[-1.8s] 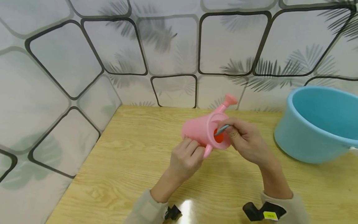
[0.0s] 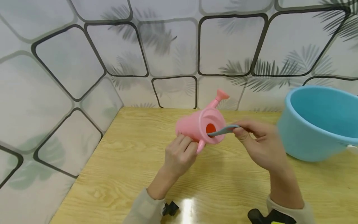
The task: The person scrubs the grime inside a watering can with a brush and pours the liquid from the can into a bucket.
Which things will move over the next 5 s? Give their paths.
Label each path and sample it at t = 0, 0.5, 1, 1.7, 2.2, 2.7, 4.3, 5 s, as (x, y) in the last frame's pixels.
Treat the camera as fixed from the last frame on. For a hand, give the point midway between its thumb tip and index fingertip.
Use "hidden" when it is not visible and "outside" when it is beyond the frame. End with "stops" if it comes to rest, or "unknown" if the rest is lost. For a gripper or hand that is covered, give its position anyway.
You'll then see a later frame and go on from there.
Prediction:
pink watering can: (196, 126) (195, 124) (195, 122) (195, 122) (190, 121) (198, 125) (201, 126) (201, 125)
blue scrub brush: (214, 134) (211, 130) (211, 129) (210, 128) (205, 121) (212, 126) (213, 130) (214, 131)
left hand: (196, 144) (197, 142) (197, 140) (196, 141) (197, 142) (201, 144) (203, 148) (203, 148)

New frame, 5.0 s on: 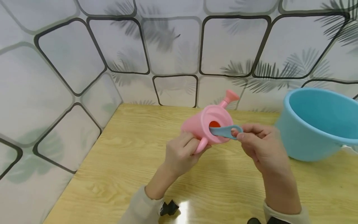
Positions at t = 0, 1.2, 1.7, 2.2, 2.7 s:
pink watering can: (202, 124) (202, 124) (210, 130) (201, 125) (196, 123)
left hand: (204, 147) (203, 148) (210, 152) (203, 147) (200, 145)

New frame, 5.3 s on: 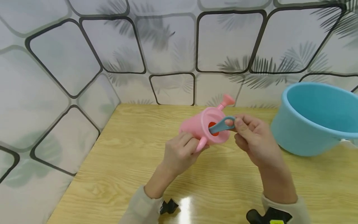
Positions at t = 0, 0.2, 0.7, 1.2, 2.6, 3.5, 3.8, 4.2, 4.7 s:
blue scrub brush: (214, 129) (214, 129) (218, 132) (221, 135) (218, 135) (217, 129) stops

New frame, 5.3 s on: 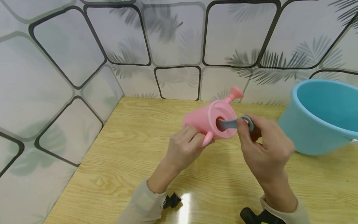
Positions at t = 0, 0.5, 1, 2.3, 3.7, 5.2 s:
right hand: (242, 118) (232, 126) (231, 130) (237, 132) (236, 130) (231, 129)

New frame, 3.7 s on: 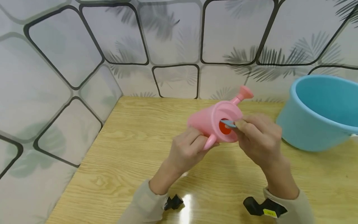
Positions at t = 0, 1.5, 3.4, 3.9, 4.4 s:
pink watering can: (210, 121) (203, 117) (208, 120) stops
right hand: (235, 127) (230, 126) (242, 130) (246, 126) (243, 126)

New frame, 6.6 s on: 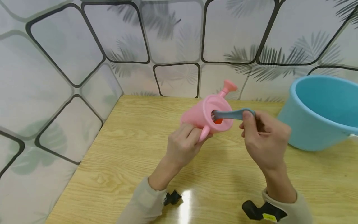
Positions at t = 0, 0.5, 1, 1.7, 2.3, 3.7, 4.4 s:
pink watering can: (202, 114) (203, 114) (202, 114) (201, 114) (200, 113) (195, 112) (197, 113)
blue scrub brush: (223, 115) (221, 118) (229, 115) (251, 110) hidden (247, 121) (246, 123)
left hand: (205, 137) (205, 135) (205, 136) (202, 133) (196, 129) (192, 127) (194, 127)
right hand: (239, 120) (244, 117) (254, 112) (277, 105) unknown

